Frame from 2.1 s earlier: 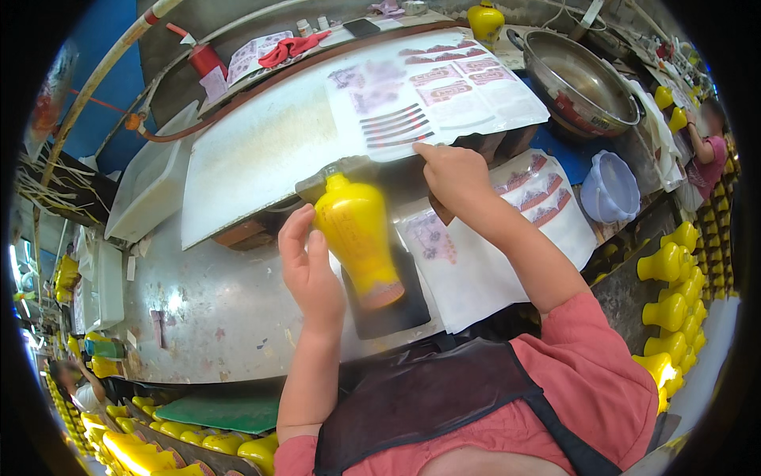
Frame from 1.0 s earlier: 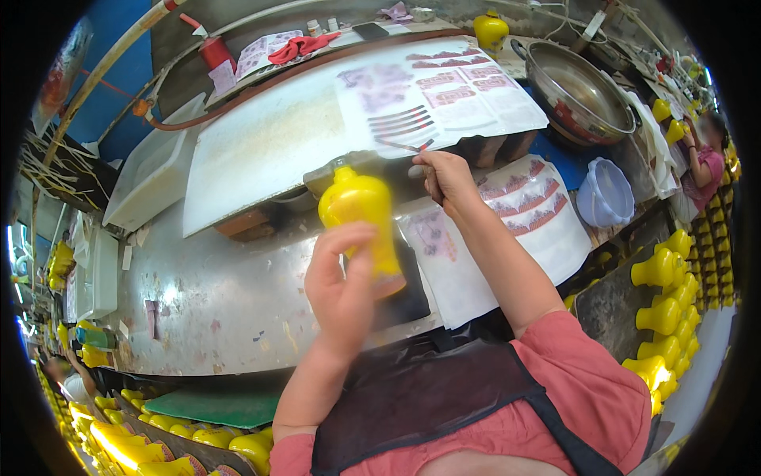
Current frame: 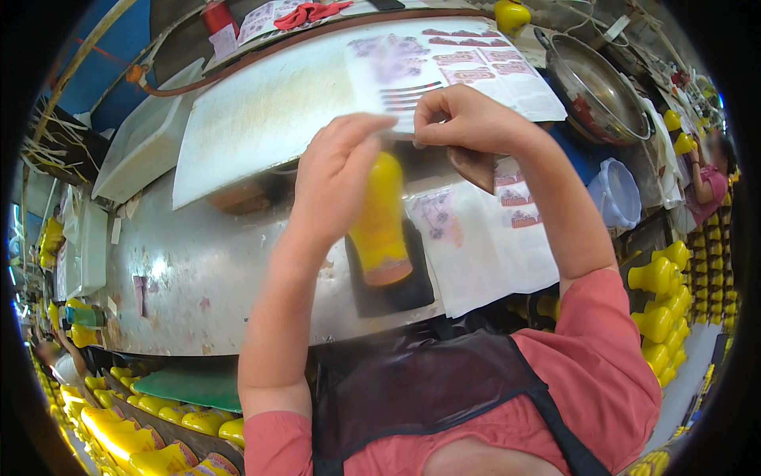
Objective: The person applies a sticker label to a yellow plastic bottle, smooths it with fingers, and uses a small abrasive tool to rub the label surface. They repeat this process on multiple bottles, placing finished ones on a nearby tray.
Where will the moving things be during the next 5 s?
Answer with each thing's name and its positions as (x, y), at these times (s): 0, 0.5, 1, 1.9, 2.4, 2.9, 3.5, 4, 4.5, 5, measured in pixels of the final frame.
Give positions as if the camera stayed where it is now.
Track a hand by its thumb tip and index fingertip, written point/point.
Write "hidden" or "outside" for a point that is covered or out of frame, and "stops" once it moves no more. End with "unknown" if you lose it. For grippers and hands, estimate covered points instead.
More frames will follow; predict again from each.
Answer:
yellow bottle with printed decals: (379, 212) (379, 212) (368, 211) (376, 230) (377, 237) (384, 244) (387, 250) (383, 248) (379, 255) (379, 257)
thin dark decal strip: (398, 134) (368, 142) (358, 152) (375, 187) (375, 189) (383, 214) (383, 222) (378, 218) (374, 225) (378, 228)
brown flat scraper tool: (474, 168) (444, 177) (414, 192) (448, 239) (453, 233) (470, 249) (463, 257) (456, 261) (458, 267) (461, 269)
left hand: (373, 140)/(385, 127) (359, 144)/(355, 155) (345, 150)/(341, 161) (354, 189)/(343, 191) (356, 189)/(345, 191) (356, 216)/(346, 215) (358, 223)/(347, 222) (358, 217)/(345, 217) (352, 220)/(342, 185) (351, 209)/(342, 182)
right hand: (423, 138)/(427, 137) (385, 144)/(393, 149) (375, 146)/(387, 153) (399, 182)/(411, 184) (398, 184)/(410, 183) (412, 197)/(412, 196) (414, 199)/(415, 190) (400, 212)/(392, 182) (395, 218)/(388, 193) (400, 224)/(396, 198)

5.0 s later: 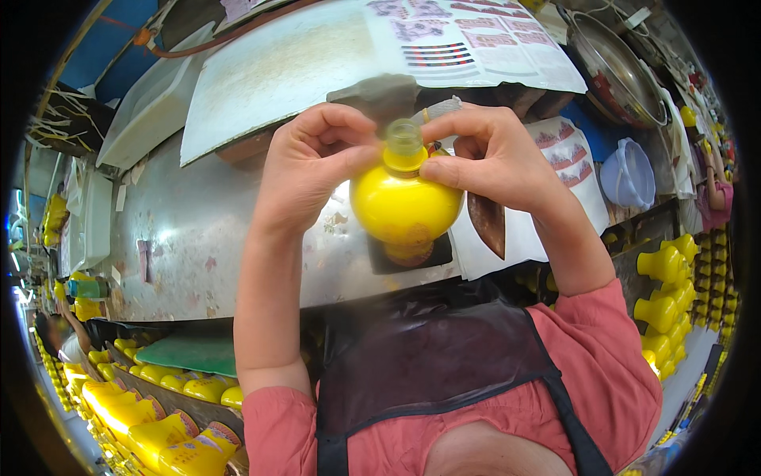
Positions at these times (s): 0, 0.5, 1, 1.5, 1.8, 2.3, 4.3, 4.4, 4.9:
yellow bottle with printed decals: (407, 200) (408, 201) (413, 209) (410, 205) (414, 212) (413, 234) (393, 203) stops
thin dark decal strip: (403, 174) (408, 177) (411, 181) (407, 178) hidden hidden (369, 167) stops
brown flat scraper tool: (487, 221) (491, 226) (489, 230) (486, 227) (482, 236) (476, 263) (461, 209) (461, 209) (455, 215)
left hand: (375, 154)/(366, 126) (354, 143)/(357, 133) (385, 184)/(391, 152) (383, 152)/(399, 131) (423, 152)/(406, 129) (410, 193)/(401, 162) (355, 174)/(341, 127) (354, 176)/(341, 129) (354, 178)/(339, 132)
right hand: (427, 169)/(421, 146) (431, 173)/(427, 152) (430, 174)/(423, 153) (429, 171)/(433, 149) (427, 173)/(428, 157) (433, 189)/(439, 180) (393, 145)/(393, 135) stops

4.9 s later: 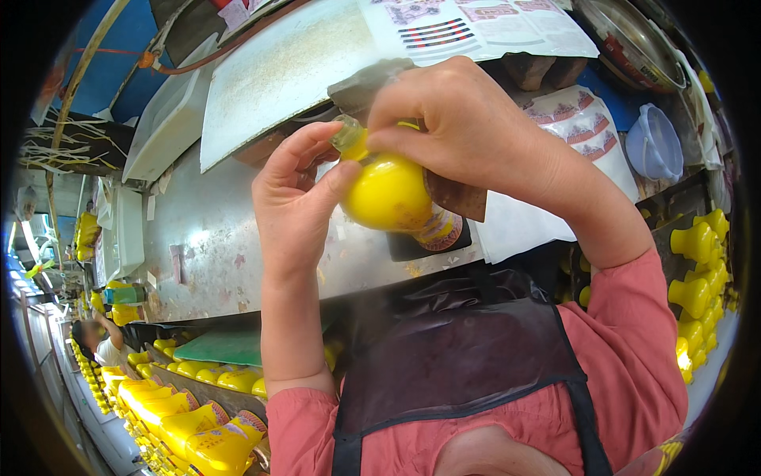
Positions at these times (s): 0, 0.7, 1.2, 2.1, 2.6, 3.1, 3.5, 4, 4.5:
yellow bottle with printed decals: (390, 193) (393, 189) (399, 188) (394, 187) (388, 184) (406, 194) (407, 200) (408, 204) (411, 197)
thin dark decal strip: (366, 158) (371, 153) hidden hidden hidden hidden hidden hidden (399, 159)
brown flat scraper tool: (458, 198) (465, 192) (462, 194) (458, 196) (450, 246) (468, 274) (475, 276) (473, 263) (492, 232)
left hand: (354, 169)/(334, 126) (357, 165)/(337, 124) (374, 151)/(345, 121) (367, 144)/(336, 121) (349, 136)/(343, 131) (383, 151)/(371, 140) (395, 154)/(374, 138) (394, 136)/(376, 125) (397, 132)/(379, 118)
right hand: (383, 137)/(385, 125) (393, 132)/(387, 124) (392, 134)/(385, 124) (390, 131)/(378, 124) (407, 183)/(373, 169) (426, 204)/(411, 193) (431, 203)/(411, 193) (434, 178)/(411, 171) (441, 155)/(418, 143)

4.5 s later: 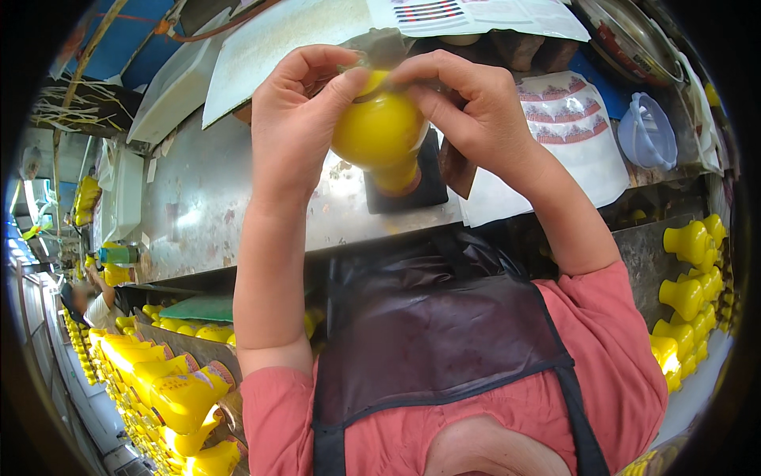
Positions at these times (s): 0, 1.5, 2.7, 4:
yellow bottle with printed decals: (380, 131) (353, 140) (367, 132) (349, 167)
thin dark decal strip: (371, 96) (340, 115) (347, 101) hidden
brown flat scraper tool: (458, 168) (432, 155) (445, 149) (469, 228)
left hand: (369, 72)/(356, 63) (329, 90)/(319, 77) (337, 78)/(331, 70) (326, 137)/(314, 144)
right hand: (409, 95)/(387, 82) (368, 88)/(349, 79) (384, 79)/(366, 73) (417, 166)/(383, 125)

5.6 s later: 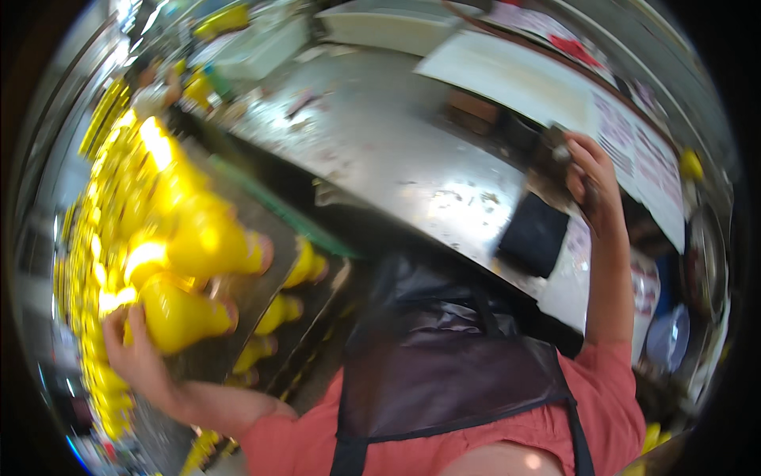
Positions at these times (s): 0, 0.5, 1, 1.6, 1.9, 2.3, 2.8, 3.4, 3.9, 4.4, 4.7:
brown flat scraper tool: (590, 200) (613, 267) (615, 365) (593, 454) outside (610, 285) (546, 255) (578, 305) hidden hidden hidden
plain yellow bottle: hidden hidden outside outside (612, 432) (581, 205) (549, 187) (535, 179) (536, 174) (543, 173) (548, 174)
curved pink patterned decal: (637, 301) (637, 301) (637, 301) (637, 301) (637, 301) (637, 301) (637, 301) (637, 301) (628, 314) (623, 321) (620, 325)
left hand: (128, 309)/(121, 311) (420, 76)/(367, 41) (605, 187)/(612, 187) (609, 256)/(617, 257) (602, 315)/(630, 306) (589, 235)/(572, 156) (558, 197)/(539, 151) (546, 191)/(531, 151) (542, 182)/(526, 144) (545, 182)/(534, 149) (546, 184)/(531, 149)
right hand: (573, 140)/(561, 135) (635, 201)/(609, 236) outside outside (622, 452)/(619, 459) (630, 219)/(644, 198) (559, 212)/(586, 196) (592, 280)/(593, 273) (593, 342)/(602, 326) (571, 347)/(589, 330) (576, 349)/(587, 334)

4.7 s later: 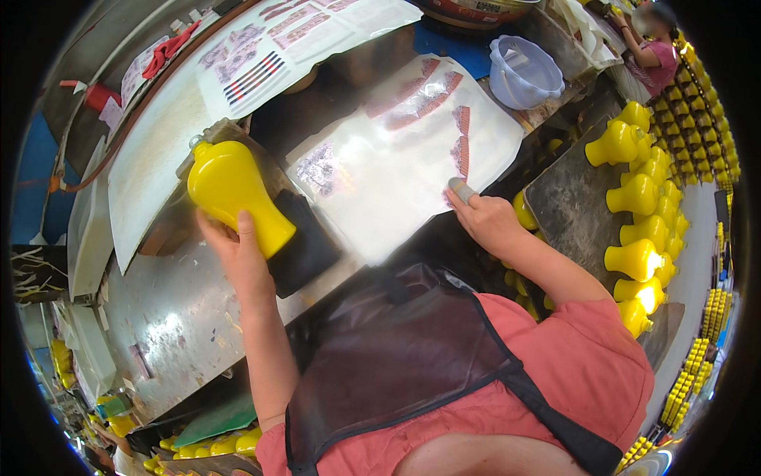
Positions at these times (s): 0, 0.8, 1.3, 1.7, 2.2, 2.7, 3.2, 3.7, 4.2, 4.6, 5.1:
brown flat scraper tool: hidden (401, 256) (373, 218) (367, 220) (346, 252) (345, 254) (356, 237) (344, 256) stops
curved pink patterned decal: (461, 152) (299, 197) (230, 259) (260, 250) (268, 244) (266, 244) (273, 244) stops
left hand: (240, 212)/(206, 205) (307, 209)/(293, 198) (225, 261)/(214, 254) (247, 260)/(230, 250) (273, 243)/(240, 224) (273, 246)/(242, 225) (265, 245)/(239, 223) (271, 237)/(241, 218) (265, 238)/(239, 218) (267, 236)/(241, 219) (274, 238)/(244, 221)
right hand: (461, 211)/(450, 192) (346, 222)/(317, 185) (311, 229)/(319, 224) (314, 219)/(325, 212) (295, 229)/(277, 173) (300, 235)/(279, 173) (302, 208)/(284, 172) (291, 228)/(282, 172) (291, 229)/(283, 173) (289, 230)/(282, 174) (293, 228)/(277, 169)

